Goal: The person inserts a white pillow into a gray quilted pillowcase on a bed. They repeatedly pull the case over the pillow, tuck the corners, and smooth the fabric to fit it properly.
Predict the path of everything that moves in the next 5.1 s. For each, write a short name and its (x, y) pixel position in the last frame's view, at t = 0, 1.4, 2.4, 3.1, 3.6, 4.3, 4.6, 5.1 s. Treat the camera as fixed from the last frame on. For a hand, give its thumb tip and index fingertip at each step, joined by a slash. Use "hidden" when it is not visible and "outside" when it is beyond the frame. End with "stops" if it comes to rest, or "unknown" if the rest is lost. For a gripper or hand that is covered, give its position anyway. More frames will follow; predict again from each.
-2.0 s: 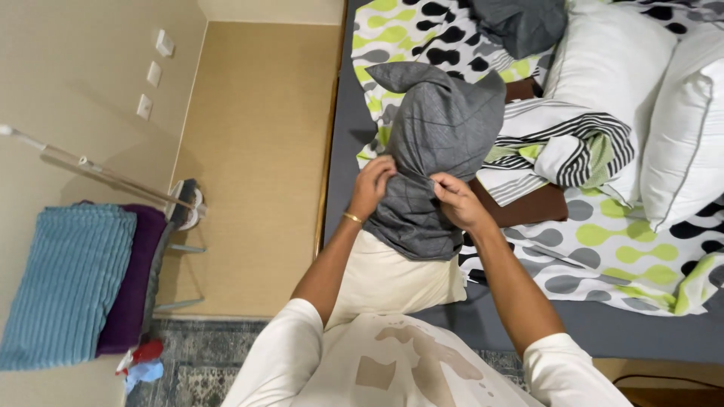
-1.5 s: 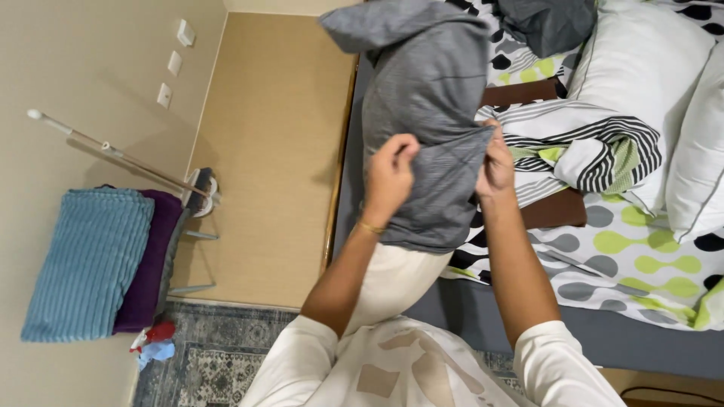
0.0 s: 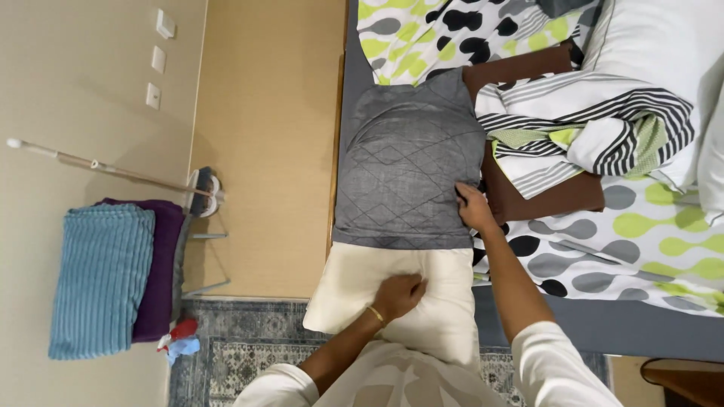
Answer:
gray quilted pillowcase: (409, 164) (402, 175) (419, 167) (421, 164) (425, 159) (422, 169) (421, 173) (400, 170)
left hand: (427, 284)/(415, 290) (438, 234)/(437, 220) (369, 216)/(376, 191) (374, 218)/(383, 199) (383, 228)/(390, 207) (372, 222)/(375, 198) (365, 226)/(374, 200) (385, 241)/(389, 221)
right hand: (458, 198)/(453, 185) (459, 223)/(453, 208) (425, 242)/(429, 226) (424, 238)/(427, 223) (433, 231)/(435, 216) (436, 229)/(435, 201) (418, 242)/(417, 235) (423, 224)/(416, 201)

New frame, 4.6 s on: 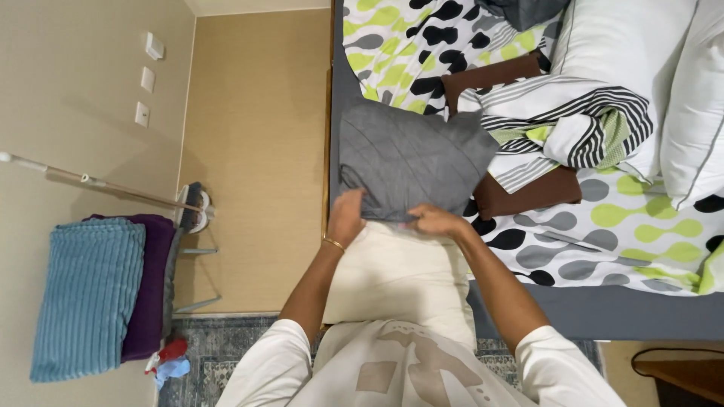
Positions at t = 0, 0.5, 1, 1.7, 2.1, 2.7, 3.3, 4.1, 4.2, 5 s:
gray quilted pillowcase: (409, 161) (389, 158) (431, 153) (443, 139) (402, 152) (401, 159) (413, 138) (405, 150) (399, 143) (463, 30)
cream-white pillow: (402, 275) (401, 276) (401, 276) (401, 272) (404, 268) (403, 278) (400, 269) (404, 275) (402, 272) (425, 204)
left hand: (358, 216)/(366, 190) (379, 230)/(381, 210) (366, 197)/(368, 193) (373, 190)/(379, 176) (376, 218)/(376, 201) (386, 236)/(392, 230) (369, 198)/(383, 180) (403, 209)/(418, 201) (396, 213)/(414, 200) (385, 30)/(398, 20)
right hand: (411, 228)/(410, 222) (414, 210)/(406, 187) (397, 239)/(412, 236) (404, 228)/(403, 205) (450, 194)/(445, 181) (442, 195)/(435, 185) (420, 226)/(421, 213) (425, 230)/(425, 220) (435, 217)/(430, 196) (406, 44)/(409, 36)

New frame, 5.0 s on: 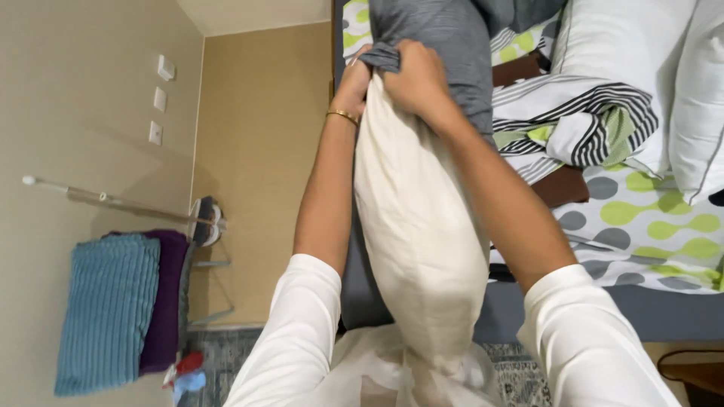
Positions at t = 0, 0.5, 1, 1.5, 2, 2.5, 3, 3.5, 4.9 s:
gray quilted pillowcase: (447, 51) (405, 111) (407, 125) (411, 132) (397, 142) (398, 148) (406, 149) (401, 158) (392, 151)
cream-white pillow: (421, 220) (413, 254) (421, 264) (419, 268) (422, 267) (422, 275) (422, 278) (422, 277) (386, 260)
left hand: (372, 54)/(385, 44) (385, 174)/(385, 148) (406, 205)/(412, 187) (392, 205)/(396, 188) (400, 203)/(402, 182) (406, 217)/(409, 195) (401, 226)/(412, 205) (382, 225)/(386, 206) (321, 210)/(319, 202)
right hand: (391, 69)/(394, 61) (407, 164)/(397, 129) (424, 162)/(415, 154) (424, 212)/(419, 194) (443, 197)/(421, 178) (438, 206)/(427, 182) (438, 230)/(443, 229) (446, 225)/(436, 208) (443, 216)/(435, 205)

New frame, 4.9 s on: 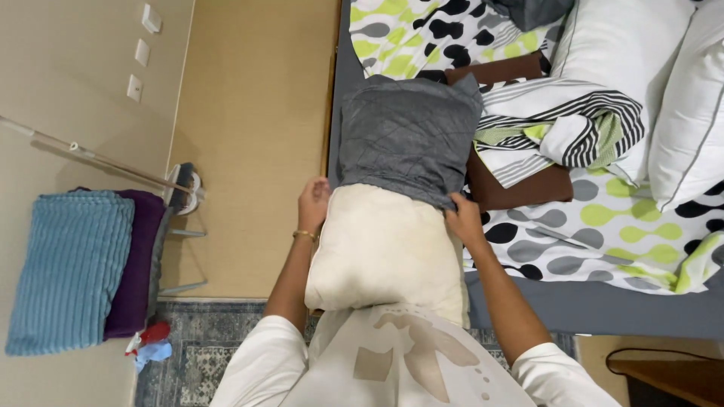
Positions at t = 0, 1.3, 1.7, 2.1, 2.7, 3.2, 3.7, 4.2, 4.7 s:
gray quilted pillowcase: (407, 138) (404, 181) (427, 124) (425, 109) (416, 130) (420, 155) (415, 52) (422, 110) (424, 113)
cream-white pillow: (387, 246) (400, 290) (416, 209) (411, 227) (412, 232) (404, 270) (398, 180) (409, 217) (409, 225)
left hand: (327, 189)/(326, 181) (343, 248)/(343, 239) (357, 157)/(351, 148) (350, 182)/(352, 178) (338, 184)/(344, 168) (358, 230)/(358, 234) (495, 184)/(489, 175) (379, 203)/(375, 196) (373, 219)/(364, 227)
right hand: (449, 210)/(442, 198) (475, 272)/(472, 259) (514, 185)/(514, 178) (470, 194)/(469, 188) (485, 181)/(483, 174) (463, 247)/(464, 224) (467, 205)/(482, 198) (455, 195)/(467, 186) (460, 177)/(459, 172)

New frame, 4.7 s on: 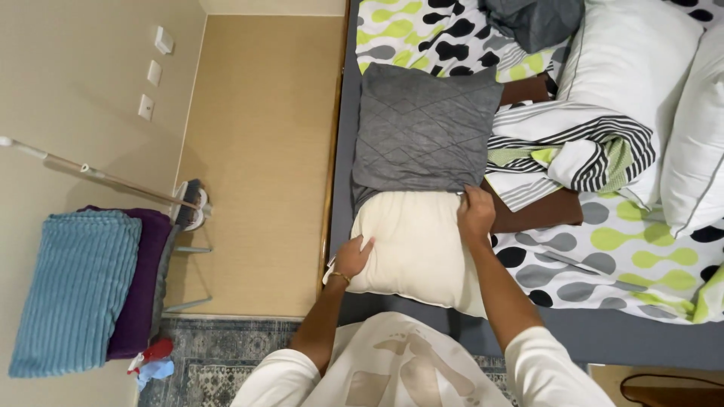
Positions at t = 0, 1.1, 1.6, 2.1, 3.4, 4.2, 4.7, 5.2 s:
gray quilted pillowcase: (424, 130) (414, 133) (431, 149) (428, 152) (426, 139) (416, 139) (414, 147) (417, 147)
cream-white pillow: (413, 243) (401, 248) (401, 267) (402, 263) (411, 242) (410, 252) (401, 264) (395, 259)
left hand: (375, 239)/(366, 246) (427, 279)/(426, 249) (425, 281)/(426, 259) (399, 223)/(402, 207) (346, 210)/(340, 199) (342, 211)/(341, 218) (334, 214)/(337, 213) (339, 219)/(340, 219)
right hand: (464, 195)/(463, 189) (439, 201)/(437, 189) (440, 264)/(445, 260) (430, 247)/(439, 240) (467, 219)/(466, 209) (472, 241)/(474, 228) (446, 249)/(441, 248) (431, 266)/(445, 240)

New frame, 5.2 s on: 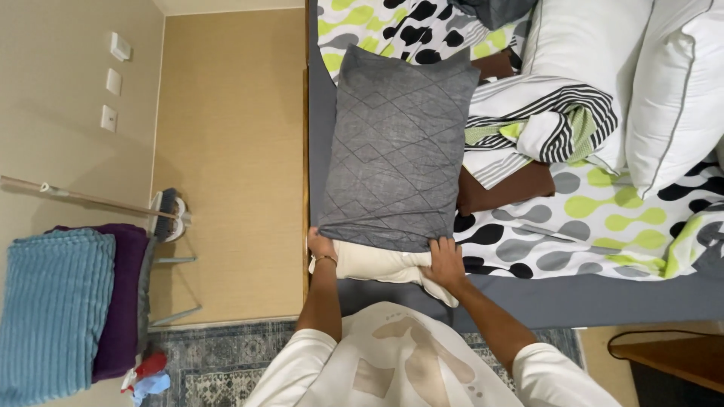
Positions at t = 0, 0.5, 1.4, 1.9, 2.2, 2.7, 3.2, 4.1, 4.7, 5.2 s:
gray quilted pillowcase: (396, 149) (402, 157) (390, 102) (389, 159) (389, 130) (404, 151) (399, 141) (387, 131) (401, 125) (374, 128)
cream-white pillow: (382, 263) (389, 270) (389, 212) (389, 278) (397, 214) (395, 255) (392, 250) (399, 244) (400, 232) (390, 239)
left hand: (323, 227)/(324, 228) (335, 264)/(334, 251) (325, 181)/(328, 175) (325, 262)/(324, 255) (343, 203)/(338, 198) (321, 235)/(325, 228) (368, 223)/(368, 193) (385, 219)/(392, 199) (339, 214)/(332, 207) (337, 219)/(331, 208)
right hand: (419, 268)/(431, 240) (451, 239)/(460, 238) (464, 178)/(467, 177) (441, 254)/(444, 250) (452, 165)/(451, 173) (440, 212)/(447, 231) (414, 249)/(440, 235) (427, 226)/(441, 222) (452, 193)/(449, 186) (443, 213)/(448, 216)

